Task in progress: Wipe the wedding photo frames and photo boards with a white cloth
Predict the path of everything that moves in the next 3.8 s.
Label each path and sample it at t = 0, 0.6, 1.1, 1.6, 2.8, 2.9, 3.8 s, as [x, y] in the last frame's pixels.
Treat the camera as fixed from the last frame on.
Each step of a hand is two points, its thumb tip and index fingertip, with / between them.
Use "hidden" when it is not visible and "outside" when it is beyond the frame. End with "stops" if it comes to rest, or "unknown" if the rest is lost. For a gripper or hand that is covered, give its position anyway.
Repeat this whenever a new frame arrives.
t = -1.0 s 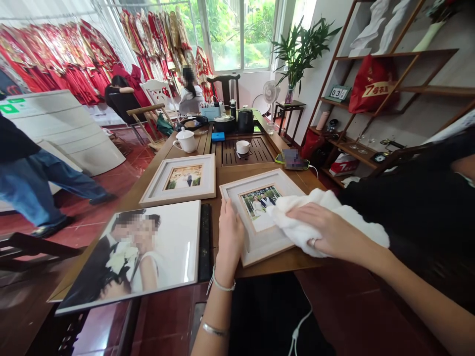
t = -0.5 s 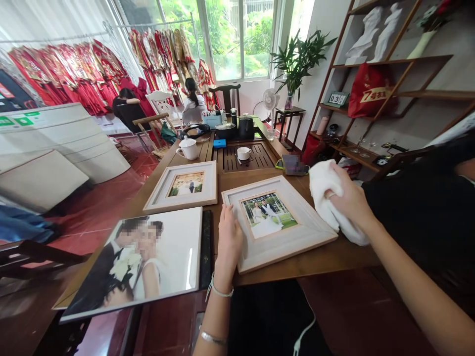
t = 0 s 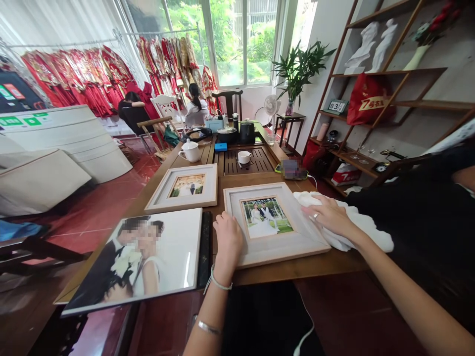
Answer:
white cloth: [347, 223] [326, 216] stops
light wooden frame with garden wedding photo: [270, 220] [249, 211] [205, 175] [181, 180] stops
white photo board with couple close-up: [143, 257] [143, 257] [143, 257] [143, 257] [143, 257] [143, 257] [164, 255]
left hand: [230, 219]/[230, 220] [210, 205]/[214, 208] unknown
right hand: [304, 207]/[303, 213] [283, 209]/[291, 219] [240, 174]/[246, 176] [204, 179]/[212, 173] [213, 215]/[220, 222] [202, 231]/[213, 246] [219, 227]/[225, 244]

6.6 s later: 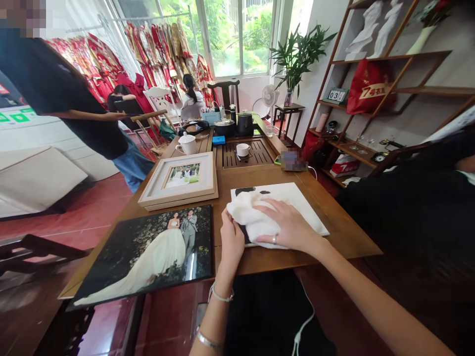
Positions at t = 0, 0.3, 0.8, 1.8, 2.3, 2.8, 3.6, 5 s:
white cloth: [256, 218] [299, 203] [255, 204] [254, 198] [299, 203] [259, 192] [264, 229] [290, 219]
left hand: [235, 219]/[233, 205] [248, 225]/[235, 209] [262, 247]/[231, 208] [239, 225]/[243, 209] [240, 225]/[243, 206] [240, 221]/[239, 205] [231, 211]/[229, 208] [248, 220]/[244, 209]
right hand: [258, 236]/[254, 207] [281, 203]/[289, 187] [242, 214]/[241, 191] [243, 208]/[242, 190] [288, 202]/[289, 187] [242, 196]/[242, 178] [253, 248]/[248, 218] [279, 232]/[276, 206]

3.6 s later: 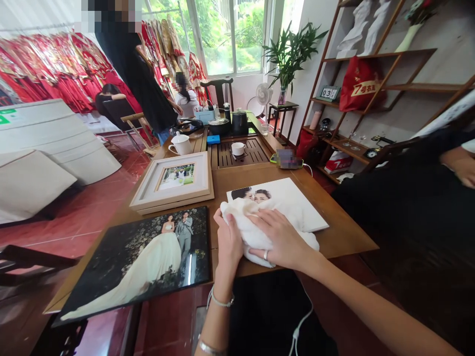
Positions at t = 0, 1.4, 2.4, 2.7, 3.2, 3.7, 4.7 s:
white cloth: [261, 229] [287, 218] [297, 215] [288, 205] [276, 204] [272, 206] [279, 205]
left hand: [227, 212]/[225, 208] [245, 221]/[240, 209] [244, 220]/[238, 208] [244, 220]/[239, 208] [244, 220]/[240, 208] [244, 220]/[239, 208] [235, 215]/[238, 206]
right hand: [250, 248]/[245, 219] [276, 231]/[272, 206] [289, 228]/[287, 201] [279, 213]/[276, 190] [265, 214]/[262, 192] [263, 217]/[259, 194] [269, 216]/[267, 195]

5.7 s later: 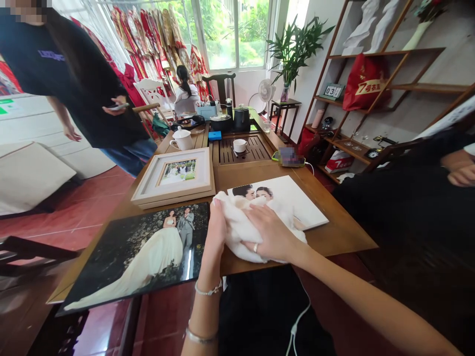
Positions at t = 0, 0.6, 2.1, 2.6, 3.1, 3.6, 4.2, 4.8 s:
white cloth: [252, 229] [316, 213] [296, 194] [287, 229] [283, 190] [276, 224] [266, 187] [251, 194]
left hand: [216, 197]/[227, 197] [268, 222]/[248, 204] [240, 214]/[237, 200] [233, 214]/[231, 202] [232, 216]/[234, 203] [233, 215]/[234, 202] [233, 215]/[233, 201] [229, 212]/[230, 205]
right hand: [245, 242]/[239, 217] [309, 217]/[312, 200] [279, 202]/[280, 183] [285, 248]/[271, 220] [266, 196]/[264, 178] [273, 243]/[260, 218] [249, 197]/[243, 177] [236, 204]/[226, 186]

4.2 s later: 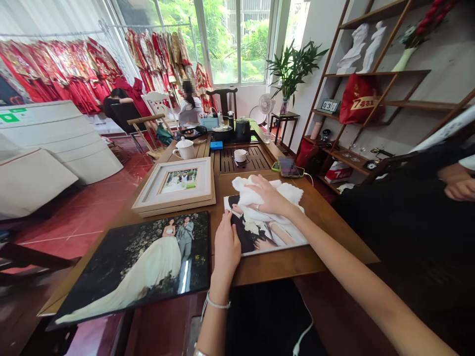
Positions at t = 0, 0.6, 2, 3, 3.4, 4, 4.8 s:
white cloth: [266, 197] [251, 204] [250, 204] [270, 209] [298, 232] [290, 196] [285, 204]
left hand: [233, 225]/[233, 211] [229, 222]/[230, 214] [244, 215]/[232, 202] [233, 226]/[236, 214] stops
right hand: [249, 207]/[243, 187] [236, 214]/[226, 196] [238, 214]/[226, 201] [257, 218]/[245, 199] [290, 245]/[273, 222] [279, 200]/[274, 183] [273, 210]/[265, 191]

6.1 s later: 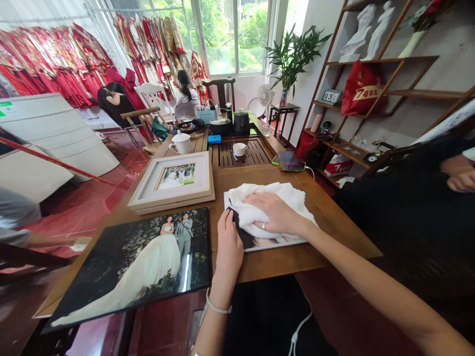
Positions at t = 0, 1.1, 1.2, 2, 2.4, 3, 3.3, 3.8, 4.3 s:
white cloth: [267, 207] [249, 204] [249, 206] [314, 218] [289, 190] [302, 230] [302, 205] [281, 210] [301, 210]
left hand: [232, 224]/[235, 210] [226, 213]/[226, 205] [226, 212]/[226, 205] [244, 220]/[244, 210] [240, 220]/[243, 213] [234, 219]/[240, 215] stops
right hand: [254, 223]/[242, 205] [230, 217]/[225, 200] [232, 221]/[226, 204] [293, 216]/[292, 195] [267, 194]/[265, 177] [281, 238]/[272, 214] [283, 204]/[280, 186] [262, 220]/[253, 201] [289, 215]/[280, 195]

